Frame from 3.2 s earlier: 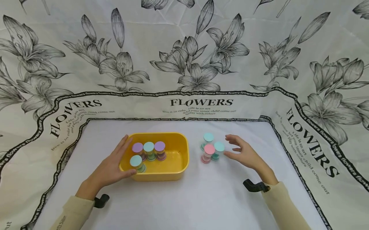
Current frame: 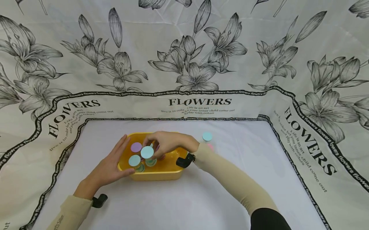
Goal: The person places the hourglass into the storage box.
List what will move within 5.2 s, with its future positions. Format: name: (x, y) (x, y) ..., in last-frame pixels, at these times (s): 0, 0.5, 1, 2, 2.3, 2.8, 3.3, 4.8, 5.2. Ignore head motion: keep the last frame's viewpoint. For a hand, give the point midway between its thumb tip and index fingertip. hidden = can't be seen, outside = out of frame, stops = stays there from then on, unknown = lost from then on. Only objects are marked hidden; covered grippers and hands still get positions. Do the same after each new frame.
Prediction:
teal hourglass: (149, 157) (148, 163) (147, 168) (148, 168) (150, 164) stops
teal hourglass: (206, 139) (206, 139) (206, 139) (206, 139) (206, 139) (206, 139) (206, 139) (208, 132) (200, 123)
right hand: (154, 155) (153, 161) (154, 161) (153, 164) (153, 160) (176, 138) (216, 132) (214, 127) (206, 120)

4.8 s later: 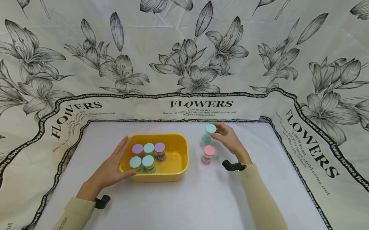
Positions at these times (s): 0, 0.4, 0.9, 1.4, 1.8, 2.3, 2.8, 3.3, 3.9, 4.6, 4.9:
teal hourglass: (209, 134) (201, 125) (173, 133) (162, 154) (160, 162) stops
right hand: (215, 129) (207, 122) (179, 129) (166, 150) (166, 158) (166, 162) (165, 160) (169, 142) (208, 132) (214, 150) (214, 151)

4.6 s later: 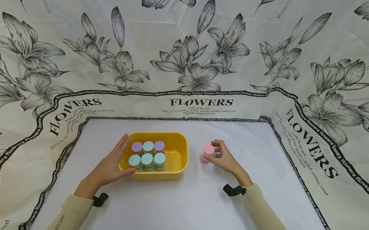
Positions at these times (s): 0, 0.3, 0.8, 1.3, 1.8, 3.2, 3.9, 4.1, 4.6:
pink hourglass: (207, 154) (208, 154) (207, 153) (200, 138) (185, 139) (168, 155) (169, 156) (169, 155) (167, 153)
right hand: (214, 149) (213, 150) (213, 148) (207, 132) (188, 132) (176, 152) stops

